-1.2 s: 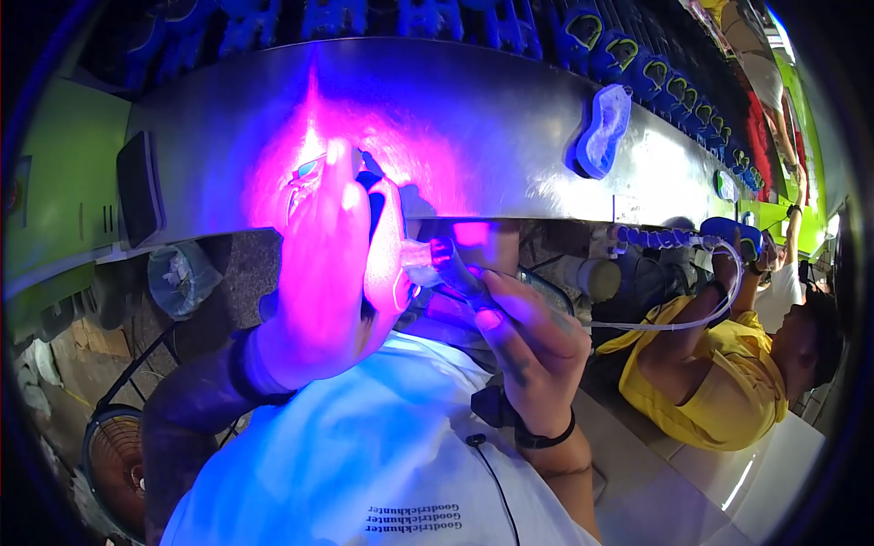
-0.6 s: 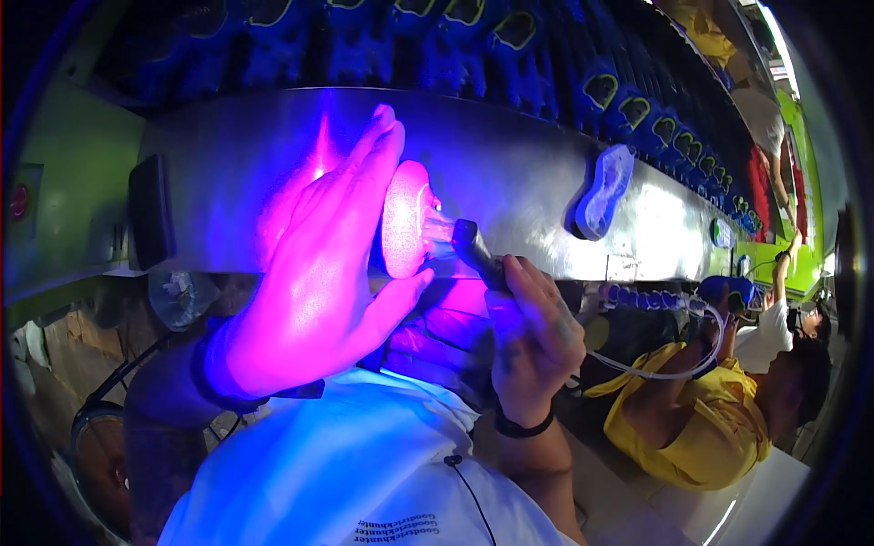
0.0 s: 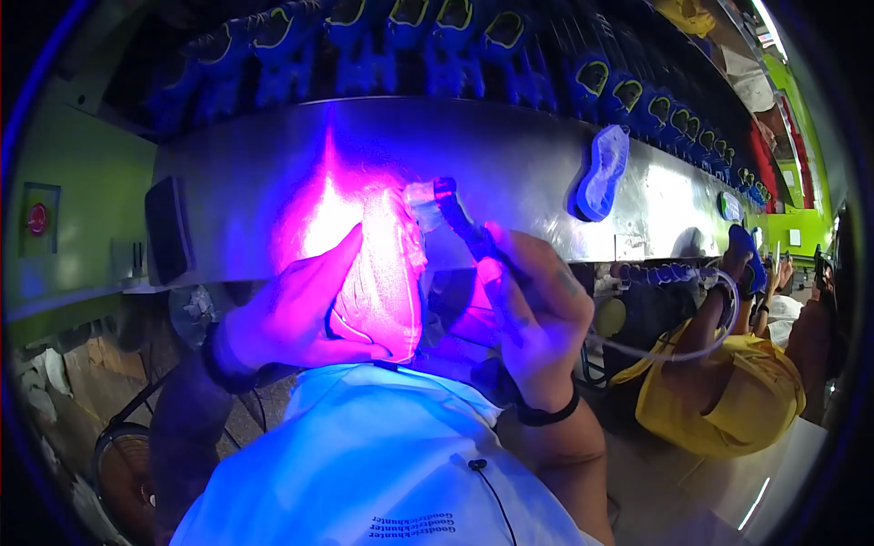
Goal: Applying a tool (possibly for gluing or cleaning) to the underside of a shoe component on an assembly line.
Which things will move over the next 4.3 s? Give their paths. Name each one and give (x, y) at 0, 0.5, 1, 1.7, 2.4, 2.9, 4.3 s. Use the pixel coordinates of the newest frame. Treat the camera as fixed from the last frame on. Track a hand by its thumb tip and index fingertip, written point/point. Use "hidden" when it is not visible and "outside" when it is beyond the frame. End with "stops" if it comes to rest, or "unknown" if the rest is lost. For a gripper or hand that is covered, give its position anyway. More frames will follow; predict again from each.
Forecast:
blue knit shoe: (378, 277) (390, 277) (388, 269) (374, 266) (376, 232) (386, 252) (584, 84)
dark-handled applicator brush: (464, 227) (476, 252) (468, 274) (460, 287) (480, 268) (493, 242) (574, 201)
left hand: (375, 363)/(367, 226) (379, 365)/(374, 229) (387, 337)/(372, 202) (373, 306)/(340, 208) (345, 201)/(353, 182) (321, 221)/(389, 259) (611, 82)/(595, 49)
right hand: (484, 266)/(493, 222) (501, 302)/(504, 260) (480, 317)/(489, 281) (478, 320)/(483, 291) (510, 312)/(512, 273) (537, 277)/(540, 242) (574, 221)/(583, 202)

